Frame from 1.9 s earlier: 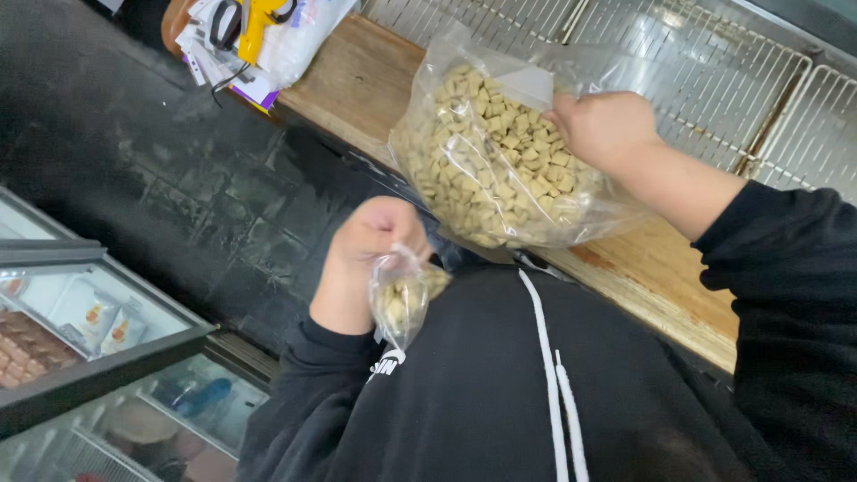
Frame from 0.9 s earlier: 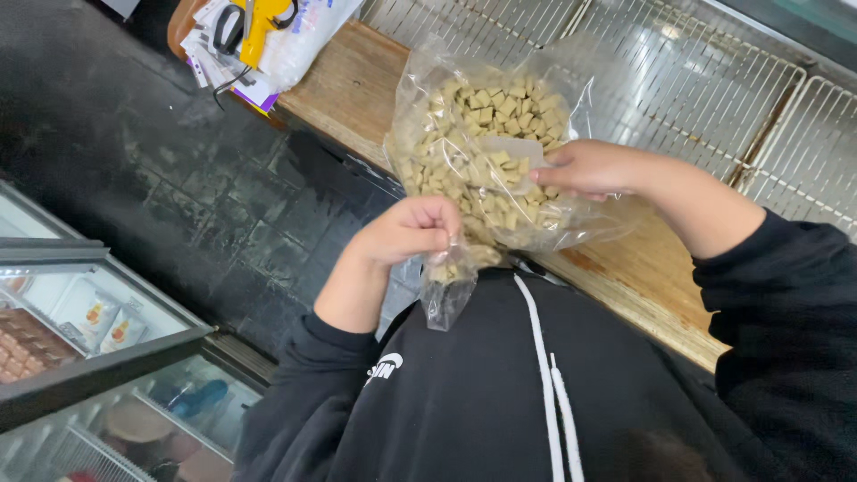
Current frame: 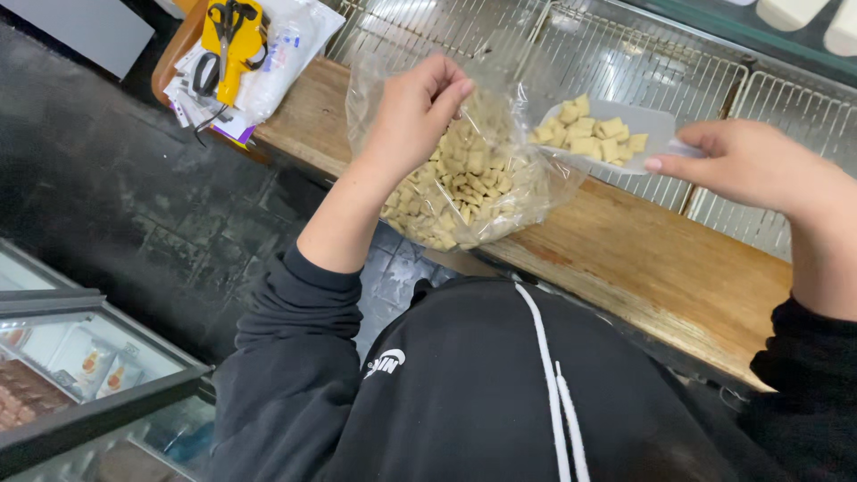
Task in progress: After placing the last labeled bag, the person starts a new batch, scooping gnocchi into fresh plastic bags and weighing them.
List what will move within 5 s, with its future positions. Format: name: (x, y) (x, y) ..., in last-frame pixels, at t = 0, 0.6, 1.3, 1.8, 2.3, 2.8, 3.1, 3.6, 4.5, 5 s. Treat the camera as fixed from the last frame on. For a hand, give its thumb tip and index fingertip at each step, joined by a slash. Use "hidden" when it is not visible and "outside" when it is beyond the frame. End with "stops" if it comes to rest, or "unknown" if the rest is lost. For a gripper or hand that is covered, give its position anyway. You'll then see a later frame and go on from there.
small clear plastic bag of gnocchi: (469, 134) (458, 150) (459, 144) (452, 137) (433, 126) (410, 122) (409, 124) (416, 124) (433, 127) (442, 124)
translucent white plastic scoop: (609, 137) (550, 134) (502, 128) (483, 125) (514, 98) (484, 103) (481, 150) (497, 150) (515, 127) (508, 110)
left hand: (471, 92)/(459, 107) (472, 122)/(466, 136) (470, 125)/(467, 136) (451, 119)/(450, 133) (417, 77)/(419, 95) (369, 89)/(373, 104) (372, 91)/(375, 104) (385, 92)/(385, 105) (433, 91)/(427, 108) (446, 102)/(439, 115)
right hand: (647, 170)/(709, 186) (587, 173)/(641, 184) (513, 159)/(585, 140) (486, 156)/(563, 139) (546, 144)/(648, 112) (542, 145)/(529, 136) (500, 172)/(534, 189) (516, 159)/(526, 175) (558, 140)/(610, 169) (545, 118)/(591, 150)

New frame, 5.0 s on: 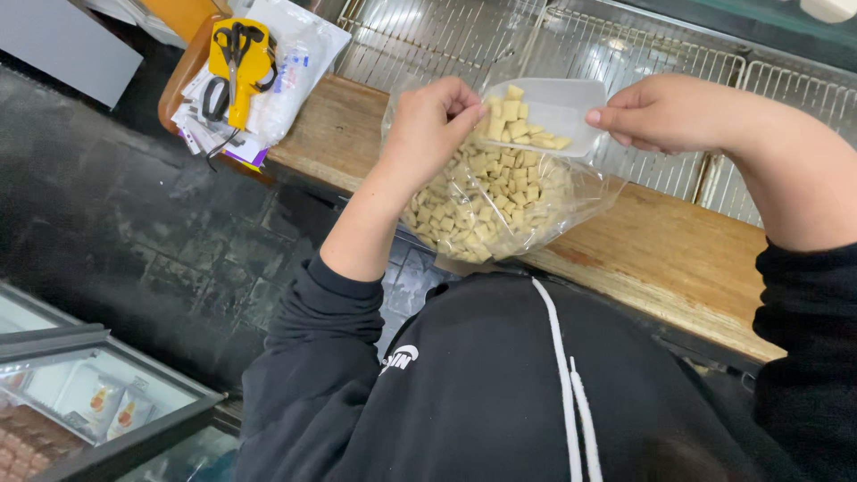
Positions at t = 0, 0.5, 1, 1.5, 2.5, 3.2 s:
small clear plastic bag of gnocchi: (482, 137) (487, 145) (475, 147) (476, 131) (533, 149) outside
translucent white plastic scoop: (546, 118) (532, 138) (531, 125) (584, 115) (556, 193) (556, 193)
left hand: (486, 115)/(478, 128) (489, 113)/(484, 126) (472, 109)/(472, 118) (450, 91)/(450, 100) (527, 93)/(523, 90) outside
right hand: (586, 124)/(637, 153) (563, 136)/(614, 159) (569, 122)/(616, 151) (641, 143)/(696, 169) (564, 192)/(596, 124) outside

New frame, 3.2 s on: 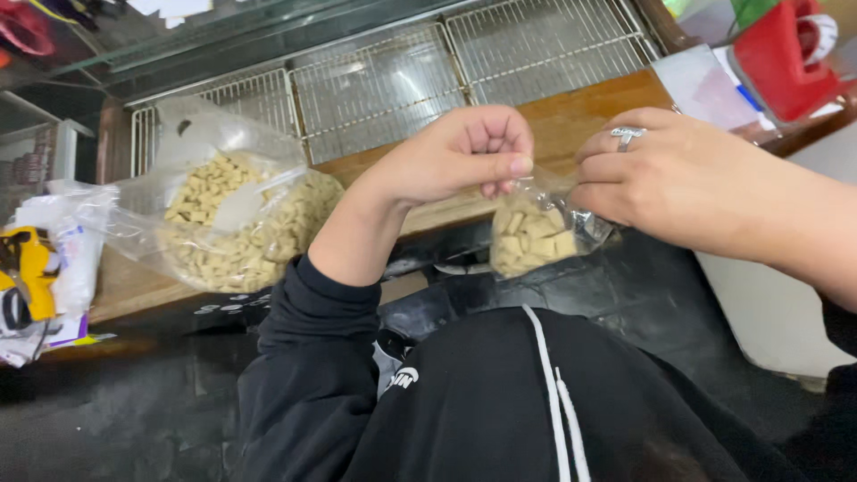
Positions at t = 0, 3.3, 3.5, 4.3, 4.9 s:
small clear plastic bag of gnocchi: (538, 230) outside outside outside (631, 198)
left hand: (530, 176)/(523, 174) outside outside outside (635, 189)/(616, 187)

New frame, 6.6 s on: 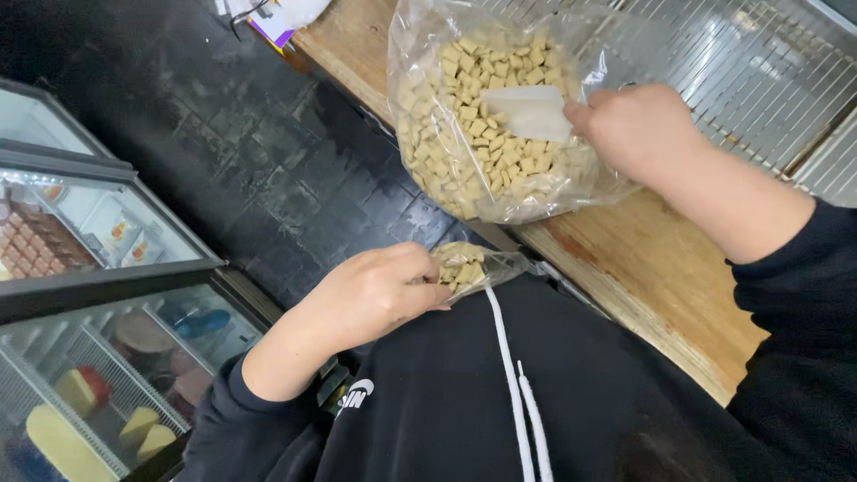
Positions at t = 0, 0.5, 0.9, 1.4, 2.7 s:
small clear plastic bag of gnocchi: (462, 269) (433, 246) (566, 105) (531, 107) (501, 105)
translucent white plastic scoop: (530, 112) (537, 105) (634, 97) (748, 109) (623, 139)
left hand: (448, 305)/(445, 298) (419, 262)/(416, 250) (521, 90)/(507, 69) (521, 137)/(507, 126) (517, 149)/(504, 133)
right hand: (593, 137)/(582, 117) (587, 132)/(577, 116) (685, 141)/(677, 122) (833, 170)/(831, 130) (692, 213)/(753, 209)

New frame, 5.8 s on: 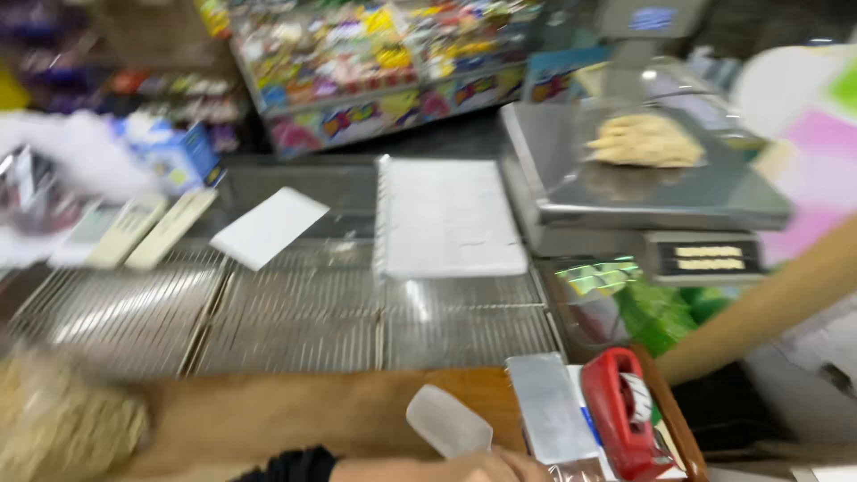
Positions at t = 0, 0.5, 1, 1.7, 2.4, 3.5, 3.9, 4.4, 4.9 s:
translucent white plastic scoop: (450, 422) (332, 344) (114, 371) (27, 416) (87, 377) (270, 355) (394, 326) (597, 145) (663, 121)
left hand: outside (267, 460)/(263, 436) outside outside outside/(81, 462) (235, 478)/(227, 453) (295, 431)/(303, 404) (492, 208)/(490, 195) (585, 158)/(582, 149)
right hand: (503, 468)/(493, 457) (398, 370)/(394, 347) (161, 371)/(174, 354) (73, 417)/(80, 416) (100, 429)/(111, 428) (222, 418)/(233, 417) (408, 467)/(404, 450) outside outside

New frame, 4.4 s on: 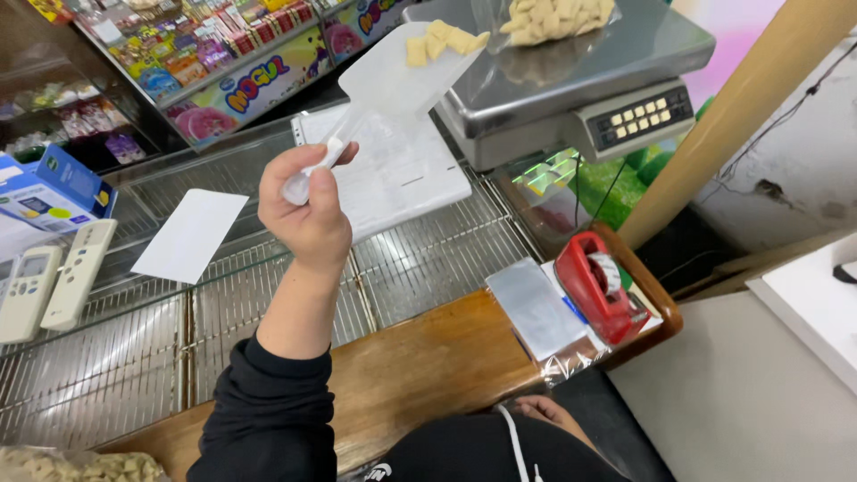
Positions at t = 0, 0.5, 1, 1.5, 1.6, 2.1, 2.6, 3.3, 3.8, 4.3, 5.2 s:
small clear plastic bag of gnocchi: (552, 17) (552, 17) (552, 17) (552, 17) (552, 17) (552, 17) (552, 17) (552, 17) (552, 17) (552, 17) outside
translucent white plastic scoop: (406, 72) (465, 21) (478, 12) outside outside outside (438, 4) (396, 27) (388, 34) (387, 48) (330, 260)
left hand: (323, 180)/(321, 165) (401, 90)/(397, 81) (427, 61)/(423, 56) (442, 8)/(436, 7) (442, 10)/(436, 8) outside (357, 67)/(355, 61) (312, 103)/(307, 93) (320, 105)/(310, 99) (305, 145)/(298, 134) (248, 372)/(244, 359)
right hand: (521, 415)/(513, 409) (530, 404)/(522, 390) (528, 399)/(522, 386) (525, 395)/(518, 380) (524, 394)/(517, 378) (525, 397)/(519, 381) (525, 395)/(519, 380) (522, 401)/(515, 387) unknown

